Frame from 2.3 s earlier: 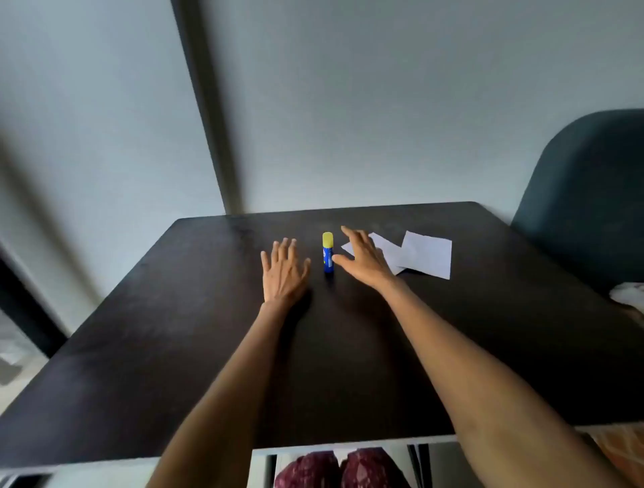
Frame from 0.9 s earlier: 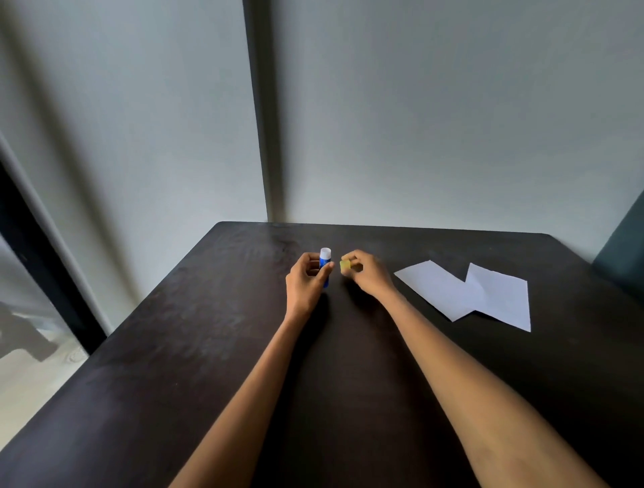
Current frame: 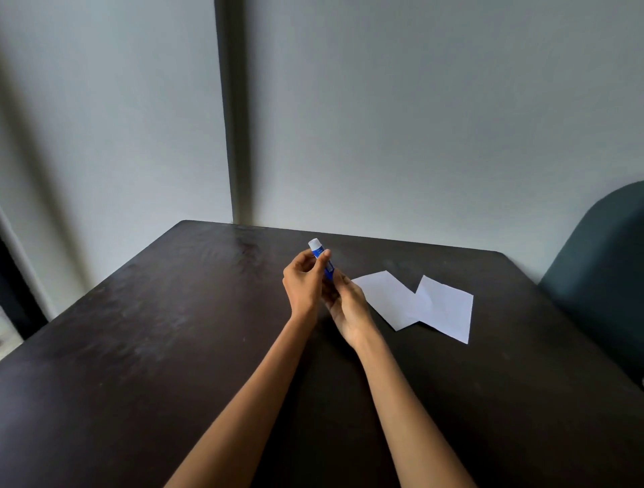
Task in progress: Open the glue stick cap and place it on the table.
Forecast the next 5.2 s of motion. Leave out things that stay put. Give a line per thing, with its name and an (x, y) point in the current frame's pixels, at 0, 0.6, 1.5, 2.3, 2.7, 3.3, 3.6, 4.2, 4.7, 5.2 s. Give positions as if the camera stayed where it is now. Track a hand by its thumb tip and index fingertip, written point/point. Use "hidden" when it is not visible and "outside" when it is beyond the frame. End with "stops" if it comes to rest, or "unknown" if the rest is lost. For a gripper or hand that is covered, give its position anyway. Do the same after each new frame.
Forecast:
blue glue stick: (323, 260) (332, 267) (327, 267) (325, 264) (323, 263) (328, 265) (324, 269) (308, 268) (265, 274) (264, 283)
left hand: (328, 253)/(328, 258) (332, 260)/(338, 257) (328, 261)/(333, 259) (329, 260)/(330, 263) (325, 258)/(332, 262) (329, 261)/(337, 263) (328, 264)/(333, 265) (315, 267)/(316, 267) (272, 284)/(272, 277) (304, 281)/(305, 272)
right hand: (335, 270)/(322, 267) (343, 269)/(317, 269) (337, 269)/(313, 270) (338, 264)/(311, 270) (335, 266)/(310, 275) (336, 265)/(315, 283) (327, 269)/(305, 276) (315, 277)/(307, 277) (275, 286)/(266, 281) (355, 295)/(354, 277)

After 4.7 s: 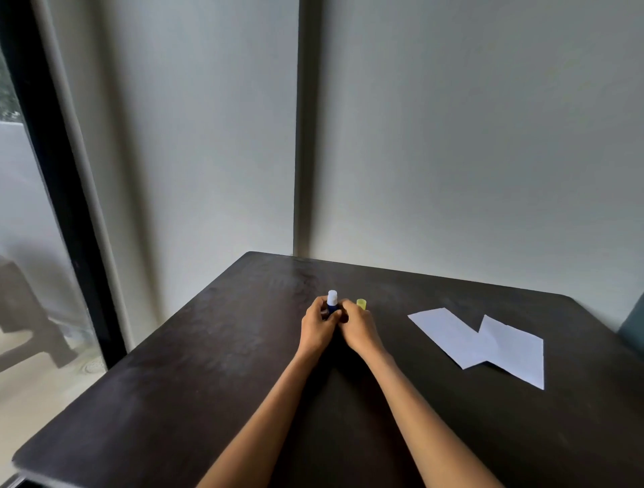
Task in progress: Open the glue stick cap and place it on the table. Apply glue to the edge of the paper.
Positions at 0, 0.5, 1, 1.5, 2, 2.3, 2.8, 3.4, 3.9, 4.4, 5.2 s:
blue glue stick: (332, 304) (332, 312) (332, 312) (332, 312) (332, 312) (332, 312) (332, 312) (341, 302) (347, 319) (341, 312) (328, 315)
white paper sheet: (451, 335) (451, 335) (451, 335) (452, 327) (431, 328) (397, 350) (353, 378) (353, 368) stops
left hand: (338, 314)/(338, 307) (374, 312)/(375, 302) (445, 317)/(427, 314) (451, 330)/(420, 307) (407, 323)/(398, 312) (374, 342)/(367, 321) (326, 349)/(315, 336) (329, 361)/(318, 341) (320, 350)/(318, 346) (327, 358)/(317, 341) (328, 359)/(316, 340)
right hand: (341, 316)/(331, 310) (419, 329)/(416, 311) (472, 340)/(466, 328) (469, 340)/(463, 336) (468, 335)/(465, 334) (411, 326)/(413, 321) (378, 354)/(376, 334) (342, 297)/(341, 302) (351, 310)/(354, 316) (335, 309)/(341, 306) (321, 316)/(333, 306)

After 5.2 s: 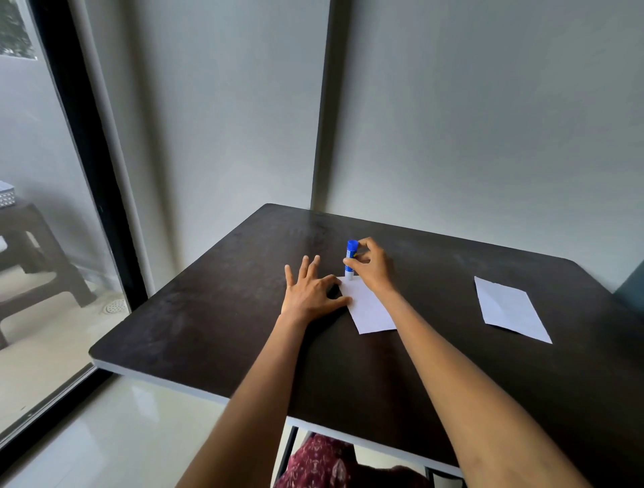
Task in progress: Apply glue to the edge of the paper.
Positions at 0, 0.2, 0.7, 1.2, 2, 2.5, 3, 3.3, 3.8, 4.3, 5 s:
blue glue stick: (350, 259) (370, 259) (390, 257) (395, 258) (386, 260) (397, 275) (422, 289) (436, 281) (428, 277) (404, 265) (401, 271)
white paper sheet: (367, 307) (367, 307) (367, 307) (367, 307) (382, 310) (384, 309) (383, 309) (385, 309) (363, 304) (375, 310) (376, 308)
left hand: (349, 297)/(337, 282) (349, 297)/(337, 282) (349, 297)/(337, 282) (344, 273)/(338, 257) (383, 305)/(373, 282) (382, 300)/(363, 280) (379, 299)/(354, 281) (378, 300)/(347, 280) (389, 312)/(395, 297) (392, 315)/(388, 294) (394, 315)/(386, 294)
right hand: (344, 260)/(354, 252) (363, 260)/(374, 253) (385, 254)/(398, 253) (395, 256)/(404, 255) (379, 262)/(387, 253) (389, 276)/(399, 266) (416, 289)/(425, 280) (429, 278)/(441, 274) (421, 274)/(434, 270) (398, 266)/(408, 258) (395, 273)/(404, 264)

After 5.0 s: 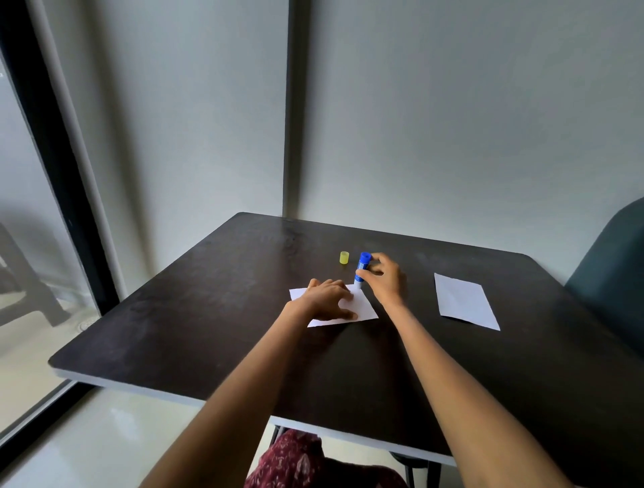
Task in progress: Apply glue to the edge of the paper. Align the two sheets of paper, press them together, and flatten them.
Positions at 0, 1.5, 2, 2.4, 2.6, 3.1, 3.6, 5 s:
blue glue stick: (361, 270) (394, 279) (376, 267) (370, 272) (373, 276) (386, 295) (406, 319) (389, 236)
white paper sheet: (340, 307) (349, 319) (355, 318) (359, 318) (359, 318) (361, 318) (363, 318) (356, 314)
left hand: (356, 312)/(350, 293) (355, 295)/(347, 285) (364, 309)/(356, 291) (357, 308)/(356, 293) (358, 307)/(355, 293) (357, 306)/(350, 295) (358, 306)/(347, 295) (374, 239)/(385, 248)
right hand: (356, 272)/(365, 263) (386, 270)/(395, 265) (368, 269)/(378, 264) (364, 271)/(374, 266) (367, 275)/(376, 269) (375, 289)/(383, 280) (391, 302)/(398, 293) (380, 261)/(384, 255)

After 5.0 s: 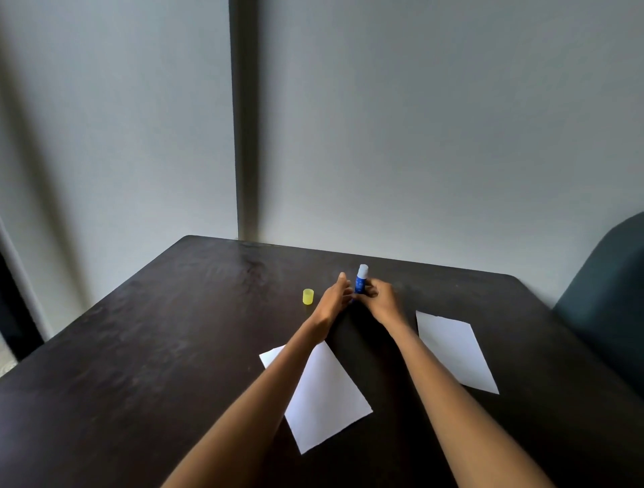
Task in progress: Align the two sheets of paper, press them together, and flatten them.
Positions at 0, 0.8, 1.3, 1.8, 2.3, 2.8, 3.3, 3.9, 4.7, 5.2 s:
white paper sheet: (322, 394) (322, 394) (322, 394) (322, 394) (322, 394) (322, 394) (313, 396) (287, 344) (292, 306) (290, 309)
white paper sheet: (455, 349) (442, 339) (441, 352) (367, 312) (338, 327) (335, 323) (325, 338) (331, 344) (332, 326) (329, 332)
left hand: (343, 274)/(358, 283) (432, 323)/(418, 316) (433, 334)/(421, 331) (343, 299)/(338, 307) (342, 294)/(339, 280) (307, 306)/(303, 323) (291, 373)/(268, 339) (285, 362)/(284, 357) (293, 321)/(293, 324) (292, 325)/(293, 328)
right hand: (352, 297)/(357, 288) (466, 333)/(453, 321) (452, 338)/(442, 328) (397, 325)/(391, 320) (369, 290)/(353, 291) (355, 325)/(349, 316) (346, 336)/(334, 332) (354, 335)/(345, 330) (352, 315)/(351, 321) (347, 319)/(348, 323)

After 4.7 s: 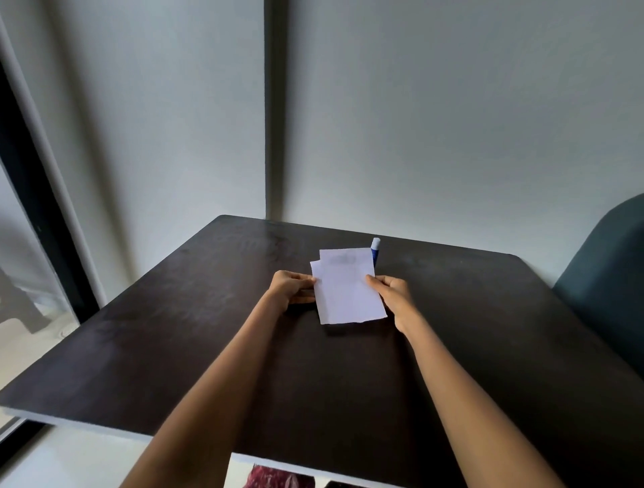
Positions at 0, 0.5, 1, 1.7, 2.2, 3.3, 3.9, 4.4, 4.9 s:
white paper sheet: (315, 269) (313, 271) (367, 323) hidden hidden hidden hidden hidden hidden
white paper sheet: (348, 286) (345, 290) (343, 291) (342, 288) (339, 288) (342, 311) (338, 313) (338, 310) (342, 317)
left hand: (316, 282)/(316, 283) (315, 285)/(316, 286) (316, 285)/(317, 287) (315, 281)/(316, 285) (314, 270)/(315, 276) (323, 275)/(323, 279) (319, 276)/(321, 277) (316, 267)/(314, 268) (359, 277)/(350, 278)
right hand: (365, 278)/(364, 283) (361, 282)/(361, 286) (357, 284)/(358, 289) (359, 279)/(367, 278) (360, 290)/(359, 292) (362, 269)/(364, 266) (345, 279)/(347, 282) (361, 280)/(358, 280) (359, 281)/(357, 282)

